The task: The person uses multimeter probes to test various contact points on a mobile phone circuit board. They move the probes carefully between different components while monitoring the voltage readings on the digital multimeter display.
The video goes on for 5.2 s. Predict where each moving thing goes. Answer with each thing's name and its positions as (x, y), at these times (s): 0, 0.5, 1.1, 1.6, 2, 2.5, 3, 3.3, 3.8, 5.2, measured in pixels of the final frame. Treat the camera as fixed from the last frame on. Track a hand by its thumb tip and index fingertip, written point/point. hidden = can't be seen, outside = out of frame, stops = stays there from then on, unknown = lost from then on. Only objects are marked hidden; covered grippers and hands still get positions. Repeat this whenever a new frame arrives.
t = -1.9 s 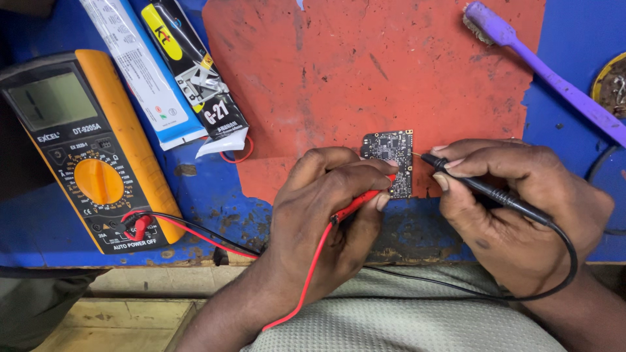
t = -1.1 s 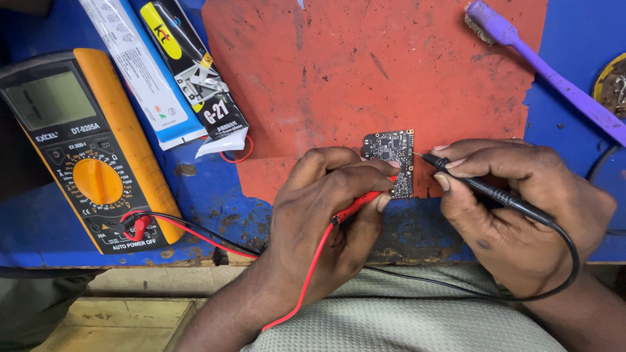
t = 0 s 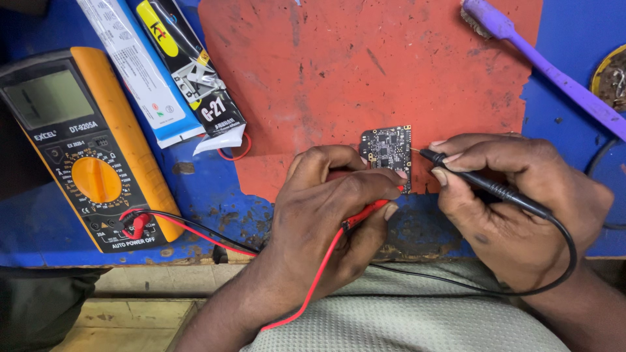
red multimeter probe: (366, 212) (366, 212) (367, 216) (358, 215) (355, 213) (350, 210) (336, 197) (344, 199) (344, 202) (342, 204)
left hand: (387, 210)/(395, 186) (384, 210)/(393, 188) (385, 215)/(393, 194) (379, 212)/(385, 194) (379, 208)/(383, 192) (378, 205)/(378, 196) (364, 186)/(358, 178) (371, 190)/(365, 179) (370, 194)/(369, 182) (367, 195)/(366, 183)

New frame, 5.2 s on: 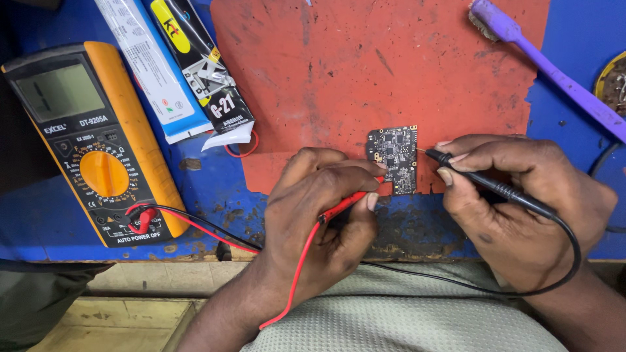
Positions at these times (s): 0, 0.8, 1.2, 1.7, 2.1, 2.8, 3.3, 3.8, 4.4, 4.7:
red multimeter probe: (346, 203) (352, 207) (354, 205) (353, 203) (349, 203) (345, 198) (348, 188) (377, 197) (330, 194) (340, 194)
left hand: (371, 195)/(371, 182) (370, 202)/(377, 187) (375, 201)/(377, 187) (375, 198)/(378, 185) (373, 197)/(375, 182) (370, 187)/(366, 179) (378, 181)/(372, 169) (402, 193)/(387, 175) (362, 177)/(349, 175) (366, 181)/(357, 181)

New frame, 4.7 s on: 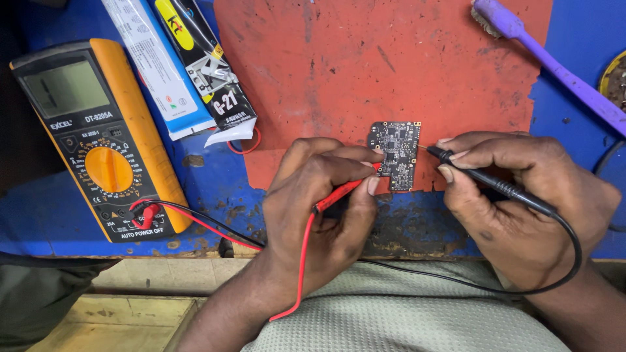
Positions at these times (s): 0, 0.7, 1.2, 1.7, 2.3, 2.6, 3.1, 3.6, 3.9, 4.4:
left hand: (370, 178)/(362, 177) (372, 174)/(364, 174) (370, 178)/(362, 177) (371, 181)/(365, 177) (375, 180)/(369, 175) (375, 183)/(368, 179) (379, 180)/(375, 173) (381, 183)/(377, 171) (382, 181)/(375, 172) (374, 176)/(371, 171)
right hand: (448, 168)/(477, 152) (448, 176)/(470, 155) (446, 179)/(460, 158) (450, 174)/(479, 155) (453, 180)/(471, 160) (453, 175)/(478, 156) (448, 170)/(475, 154) (446, 178)/(460, 160) (448, 178)/(471, 157) (449, 181)/(455, 164)

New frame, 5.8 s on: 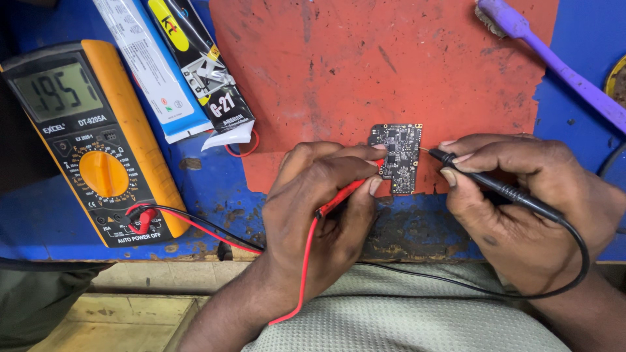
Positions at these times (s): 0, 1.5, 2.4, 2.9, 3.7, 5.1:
red multimeter probe: (346, 191) (344, 191) (347, 191) (354, 191) (353, 199) (366, 202)
left hand: (374, 178)/(367, 174) (372, 177)/(368, 171) (375, 178)/(370, 169) (381, 180)/(375, 174) (385, 186)/(377, 175) (392, 192)/(395, 164)
right hand: (463, 193)/(457, 174) (474, 203)/(454, 170) (449, 182)/(458, 165) (453, 175)/(480, 158) (452, 176)/(477, 162) (438, 175)/(463, 165)

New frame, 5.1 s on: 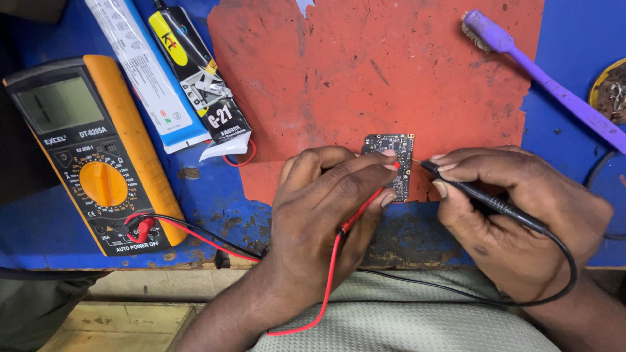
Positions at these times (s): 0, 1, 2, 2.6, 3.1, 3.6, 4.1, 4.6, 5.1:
black multimeter probe: (483, 198) (483, 198) (485, 196) (485, 187) (485, 182) (485, 185) (484, 188) (477, 189) (493, 192)
right hand: (434, 179)/(458, 169) (433, 180)/(456, 169) (437, 180)/(456, 167) (441, 167)/(462, 155) (447, 163)/(467, 149) (443, 163)/(466, 149) (441, 173)/(461, 158) (435, 172)/(452, 159) (448, 174)/(474, 158)

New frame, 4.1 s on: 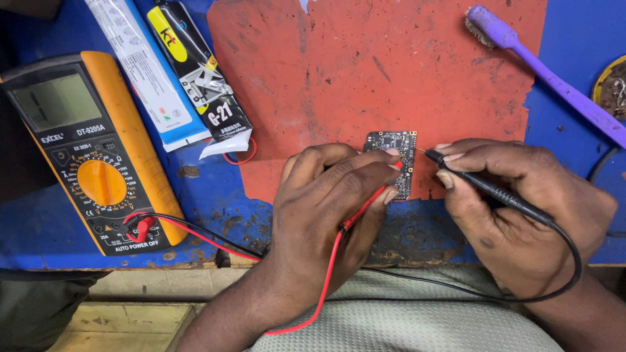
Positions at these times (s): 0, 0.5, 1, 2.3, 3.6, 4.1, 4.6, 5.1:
red multimeter probe: (368, 203) (370, 204) (368, 202) (371, 197) (376, 196) (371, 191) stops
black multimeter probe: (488, 187) (481, 188) (497, 191) (492, 199) (493, 204) (488, 206) stops
right hand: (445, 171)/(465, 156) (438, 171)/(456, 157) (452, 173)/(478, 157) (442, 179)/(466, 166) (439, 198)/(453, 183) (432, 189)/(458, 177) stops

